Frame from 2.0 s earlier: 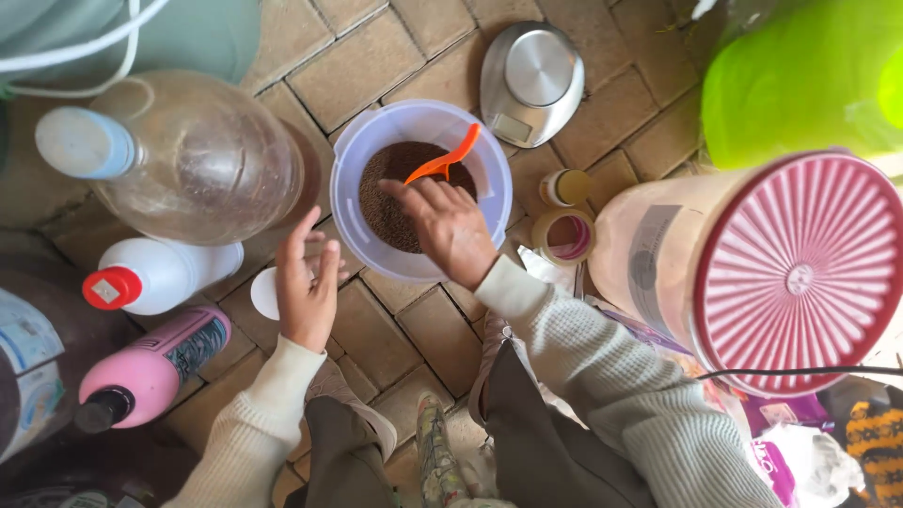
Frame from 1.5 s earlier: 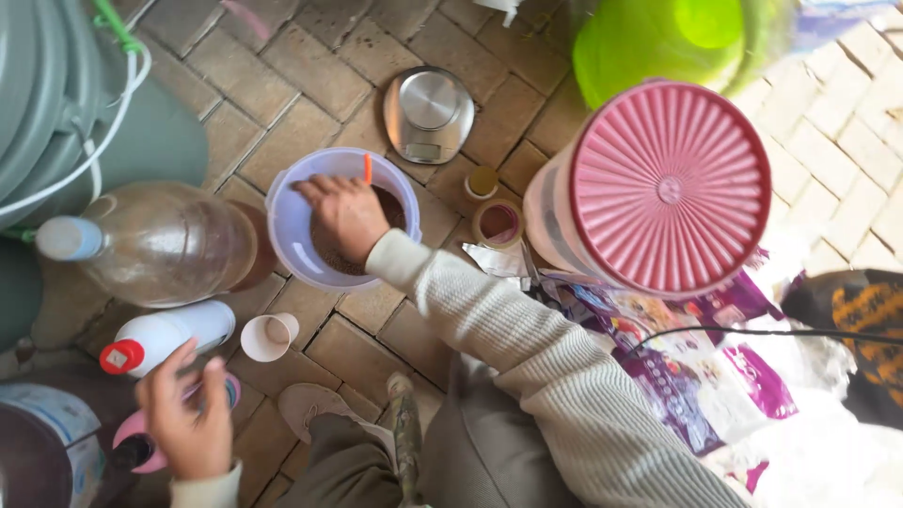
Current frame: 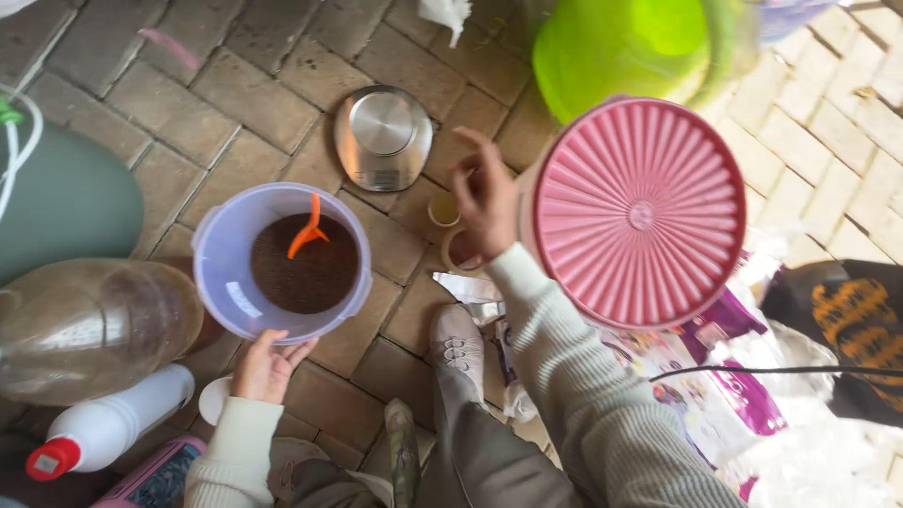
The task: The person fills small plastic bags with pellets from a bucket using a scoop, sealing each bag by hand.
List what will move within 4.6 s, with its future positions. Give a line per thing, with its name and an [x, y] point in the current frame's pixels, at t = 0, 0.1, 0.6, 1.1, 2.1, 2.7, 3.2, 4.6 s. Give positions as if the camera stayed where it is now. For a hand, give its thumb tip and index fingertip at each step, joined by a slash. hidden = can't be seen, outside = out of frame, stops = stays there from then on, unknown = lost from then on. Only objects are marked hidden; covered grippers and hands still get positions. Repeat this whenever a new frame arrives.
lavender bucket of pellets: [282, 262] [267, 247] [275, 203] stops
small clear plastic bag: hidden hidden hidden hidden [636, 284] [535, 230] [547, 227] [638, 293]
large clear plastic bag: hidden hidden hidden outside outside [778, 425] [835, 361] outside
purple Cleo pet food bag: hidden [707, 391] [707, 391] [707, 391] [707, 391] [737, 370] [756, 356] [694, 365]
left hand: [282, 331]/[290, 315] [274, 314]/[281, 303] [230, 264]/[241, 237] [469, 238]/[463, 185] [659, 288]/[645, 259] [553, 238]/[533, 197] [562, 226]/[546, 197] [647, 309]/[645, 265]
right hand: [456, 170]/[463, 131] [595, 151]/[626, 118] outside [746, 424]/[785, 377] [548, 345]/[547, 315] [737, 328]/[746, 331] [888, 397]/[889, 404] [722, 425]/[708, 427]

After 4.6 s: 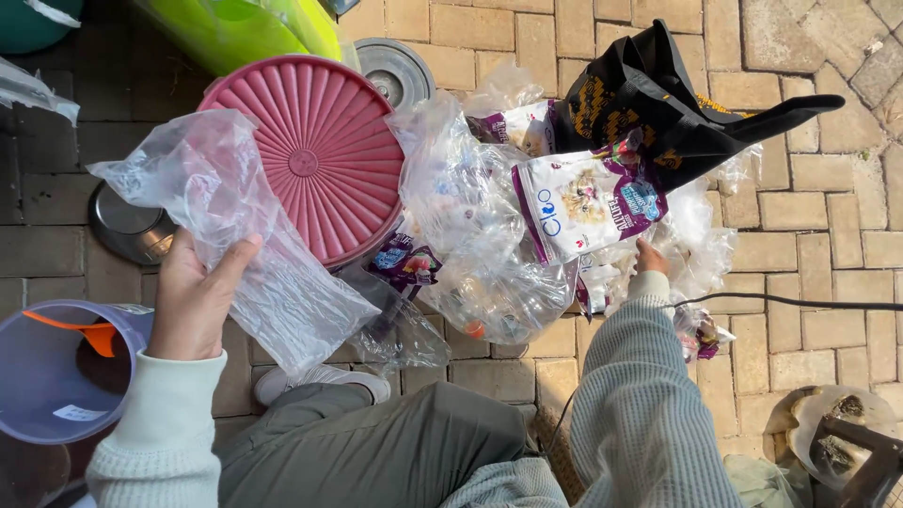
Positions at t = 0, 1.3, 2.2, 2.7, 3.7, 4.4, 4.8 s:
small clear plastic bag: [240, 233] [276, 196] [286, 191] [300, 191] [408, 172] [272, 151] [249, 146]
small clear bag with rolled rim: hidden hidden hidden [666, 281] [507, 228] [385, 155] [388, 153]
purple Cleo pet food bag: [590, 202] [467, 196] stops
left hand: [255, 241]/[232, 205] [293, 197]/[295, 179] [325, 191]/[318, 162] [342, 189]/[335, 163] [468, 225]/[457, 199] [333, 170]/[310, 127] [333, 169]/[304, 123]
right hand: [642, 235]/[640, 245] [675, 265]/[695, 258] [617, 231]/[626, 243] [635, 271]/[637, 280] [544, 240]/[527, 220] [662, 251]/[679, 240] [593, 212]/[603, 206]

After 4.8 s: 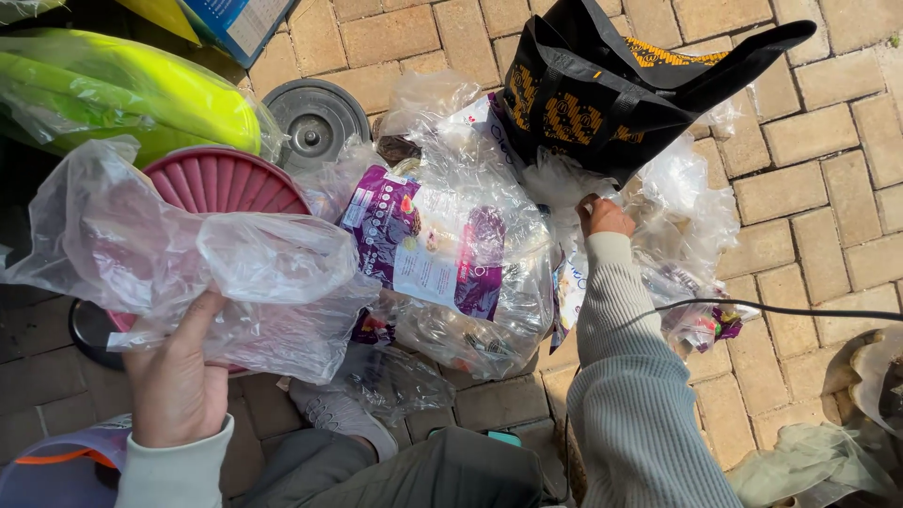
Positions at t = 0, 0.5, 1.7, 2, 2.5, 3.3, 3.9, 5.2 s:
small clear plastic bag: [155, 268] [153, 255] [148, 435] [165, 454] stops
small clear bag with rolled rim: [277, 257] [274, 264] [180, 432] outside hidden hidden hidden hidden
crumpled clear plastic bag: [564, 181] [649, 177] [565, 189] [439, 153] [269, 254] [513, 258] [383, 293] [384, 365]
left hand: [215, 295]/[175, 253] [205, 301]/[182, 262] [144, 455]/[97, 456] [198, 450]/[204, 383] [163, 461]/[140, 437] [332, 345]/[332, 335] [385, 375]/[368, 318] [332, 336]/[327, 324]
right hand: [577, 210]/[586, 201] [677, 233]/[684, 237] [639, 209]/[635, 222] [405, 255]/[405, 238] [364, 242]/[342, 240] [582, 242]/[590, 234] [418, 322]/[421, 308] [504, 361]/[466, 315]

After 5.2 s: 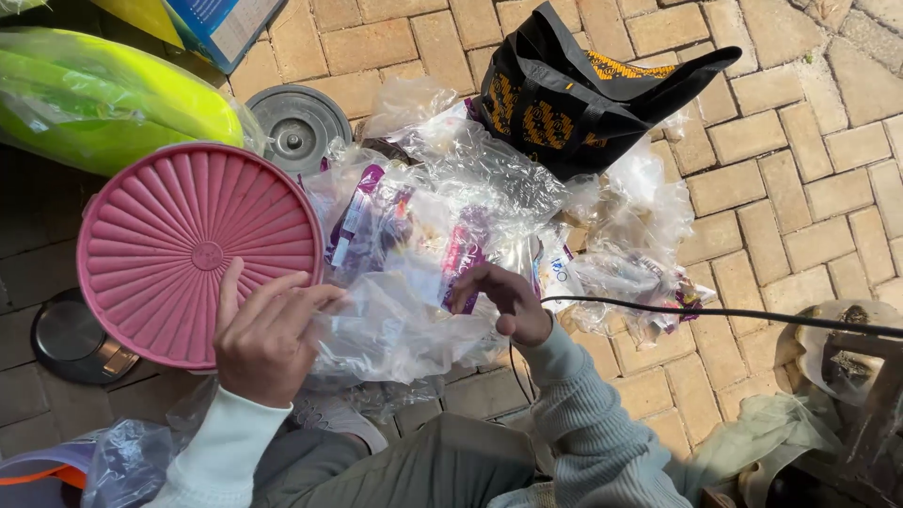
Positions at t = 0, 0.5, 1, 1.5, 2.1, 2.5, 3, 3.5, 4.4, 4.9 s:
small clear bag with rolled rim: hidden hidden hidden hidden hidden hidden hidden hidden [181, 506] outside
crumpled clear plastic bag: [395, 327] [218, 438] outside outside outside outside stops
crumpled clear plastic bag: [642, 190] [648, 186] [618, 153] [218, 443] outside stops
right hand: [504, 326]/[463, 289] [588, 193]/[613, 179] [659, 164]/[634, 146] [193, 443]/[190, 428] [206, 308]/[160, 322] [168, 378]/[133, 367] [172, 392]/[140, 391] outside outside [201, 507]/[207, 500]

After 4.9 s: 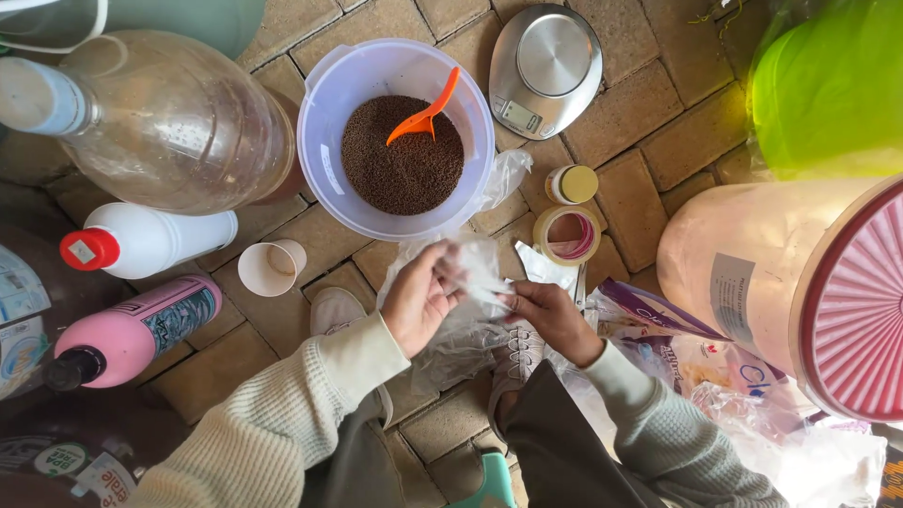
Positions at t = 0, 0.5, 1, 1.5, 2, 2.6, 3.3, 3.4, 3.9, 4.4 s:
roll of clear tape: [567, 234] [567, 234] [530, 202] [564, 147] [564, 147] [693, 161] outside [899, 301] [899, 301] hidden
scissors: [580, 286] [580, 286] [574, 259] [570, 238] [567, 222] [707, 228] outside outside hidden hidden
small clear bag with rolled rim: [473, 282] [470, 281] [406, 260] [369, 257] [397, 259] [505, 272] [522, 267] [518, 267] [455, 248] [424, 279]
left hand: [444, 245]/[464, 253] [475, 319]/[476, 335] [383, 264]/[385, 282] [374, 281]/[372, 274] [387, 284]/[385, 279] [432, 276]/[435, 265] [444, 262]/[447, 250] [442, 262]/[446, 252] [439, 253]/[438, 239] [403, 239]/[426, 252]
right hand: [507, 303]/[501, 293] [500, 261]/[486, 258] [519, 237]/[529, 216] [527, 239]/[523, 226] [580, 193]/[591, 183] [649, 195]/[672, 187] outside outside [463, 287]/[476, 253] [497, 247]/[470, 265]

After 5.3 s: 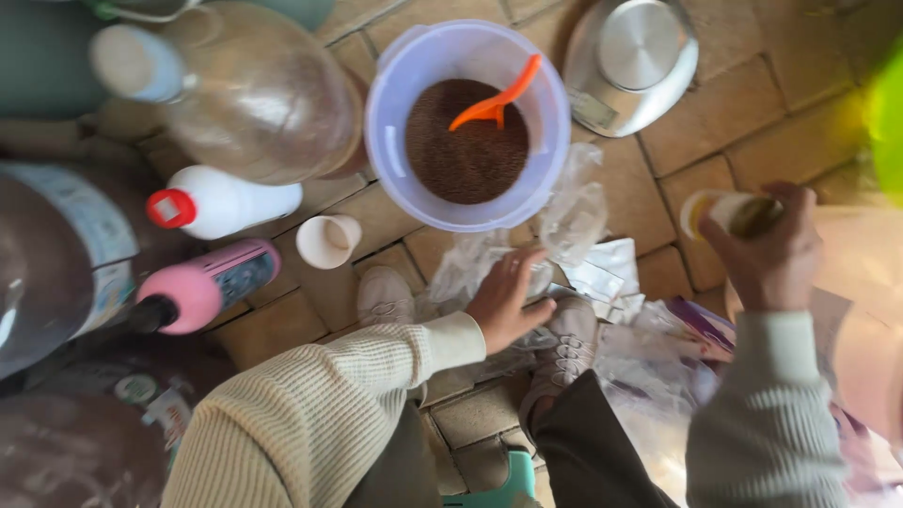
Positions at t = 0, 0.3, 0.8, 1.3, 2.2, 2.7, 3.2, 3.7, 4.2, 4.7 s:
small jar with gold lid: [731, 216] [538, 315] [268, 288] [264, 336] stops
small clear plastic bag: [578, 169] [578, 169] [578, 169] [613, 175] [688, 218] [597, 229] [566, 292] [481, 285] [494, 269] [511, 286]
left hand: [549, 297]/[533, 243] [534, 351]/[543, 278] [302, 276]/[259, 271] [356, 288]/[334, 277] [584, 252]/[604, 228] [564, 292]/[559, 285] [537, 315]/[548, 300] [466, 305]/[464, 265] [496, 304]/[464, 256] [473, 275]/[478, 282]
right hand: [706, 216]/[764, 203] [506, 346]/[536, 276] [637, 223]/[661, 219] [630, 164]/[638, 154] [864, 227]/[875, 208] [645, 269]/[625, 259] [626, 287]/[590, 282] [530, 278]/[535, 256] [530, 279]/[546, 270] [555, 254]/[536, 264]

